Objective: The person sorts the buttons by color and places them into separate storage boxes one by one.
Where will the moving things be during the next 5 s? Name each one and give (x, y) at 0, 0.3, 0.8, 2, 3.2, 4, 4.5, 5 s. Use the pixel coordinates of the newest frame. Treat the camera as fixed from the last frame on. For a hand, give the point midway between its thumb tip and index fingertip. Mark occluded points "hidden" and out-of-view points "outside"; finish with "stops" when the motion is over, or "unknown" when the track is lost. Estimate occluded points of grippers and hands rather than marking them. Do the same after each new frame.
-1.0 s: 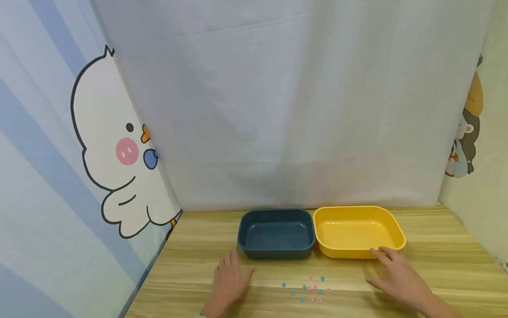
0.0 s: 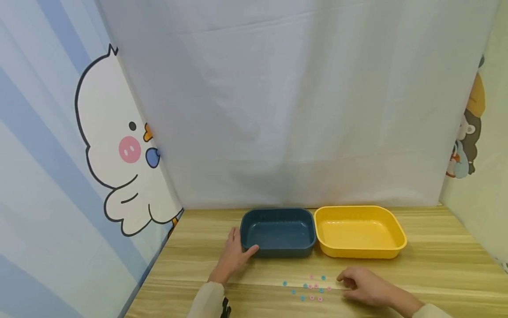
small pink button: (329, 289) (329, 289) (329, 289) (330, 290) (322, 244) (310, 233) (302, 233) (301, 232)
right hand: (331, 280) (325, 282) (320, 283) (324, 283) (315, 239) (303, 229) (296, 229) (294, 228)

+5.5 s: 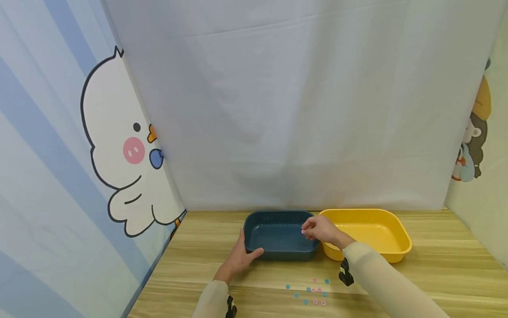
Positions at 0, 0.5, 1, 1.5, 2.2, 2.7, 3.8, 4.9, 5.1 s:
right hand: (297, 227) (297, 225) (297, 224) (298, 224) (312, 255) (317, 287) (316, 294) (317, 295) (321, 297)

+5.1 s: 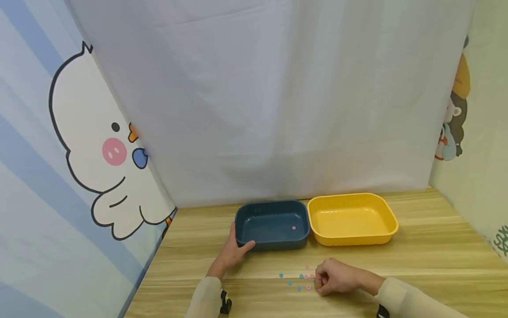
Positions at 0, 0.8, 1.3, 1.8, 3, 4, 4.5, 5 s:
small pink button: (317, 290) (319, 274) (315, 253) (313, 237) (297, 225) (288, 225) (287, 223) (287, 234)
right hand: (313, 283) (313, 268) (309, 248) (306, 234) (290, 221) (281, 220) stops

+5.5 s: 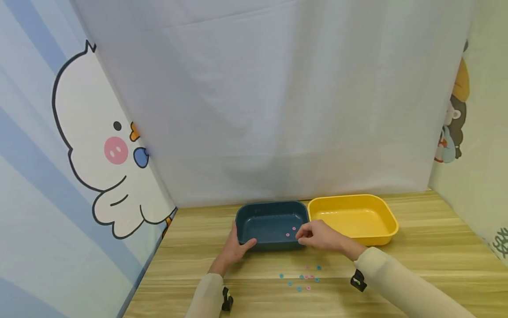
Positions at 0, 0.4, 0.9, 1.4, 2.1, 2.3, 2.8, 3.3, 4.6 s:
small pink button: (312, 276) (312, 276) (312, 276) (312, 276) (310, 276) (309, 275) (307, 264) (308, 257) (305, 236)
right hand: (292, 236) (300, 253) (304, 265) (304, 269) (303, 268) (303, 267) (302, 259) (302, 252) (298, 232)

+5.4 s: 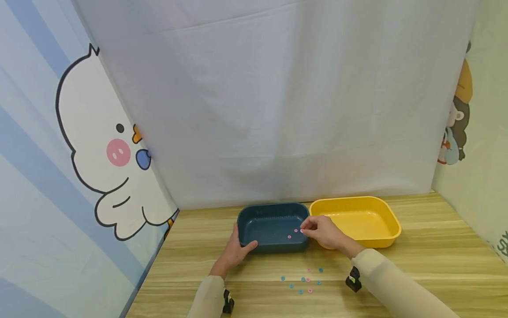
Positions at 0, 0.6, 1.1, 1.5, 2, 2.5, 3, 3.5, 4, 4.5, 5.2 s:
right hand: (295, 227) (293, 225) (293, 224) (293, 222) (293, 223) (292, 222) (292, 222) (291, 222) (292, 221) (294, 232) (302, 257)

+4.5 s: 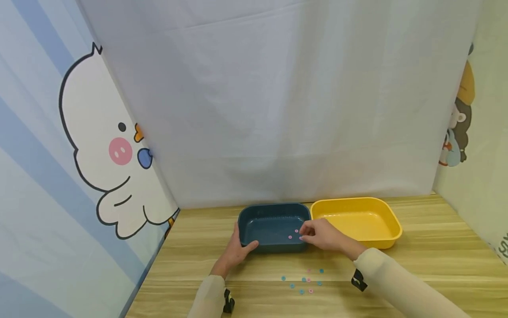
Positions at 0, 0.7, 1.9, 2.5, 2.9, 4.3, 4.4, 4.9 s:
small pink button: (309, 280) (309, 280) (309, 280) (308, 281) (309, 282) (310, 262) (310, 261) (308, 251)
right hand: (295, 233) (302, 257) (301, 273) (302, 275) (302, 275) (303, 256) (302, 255) (301, 246)

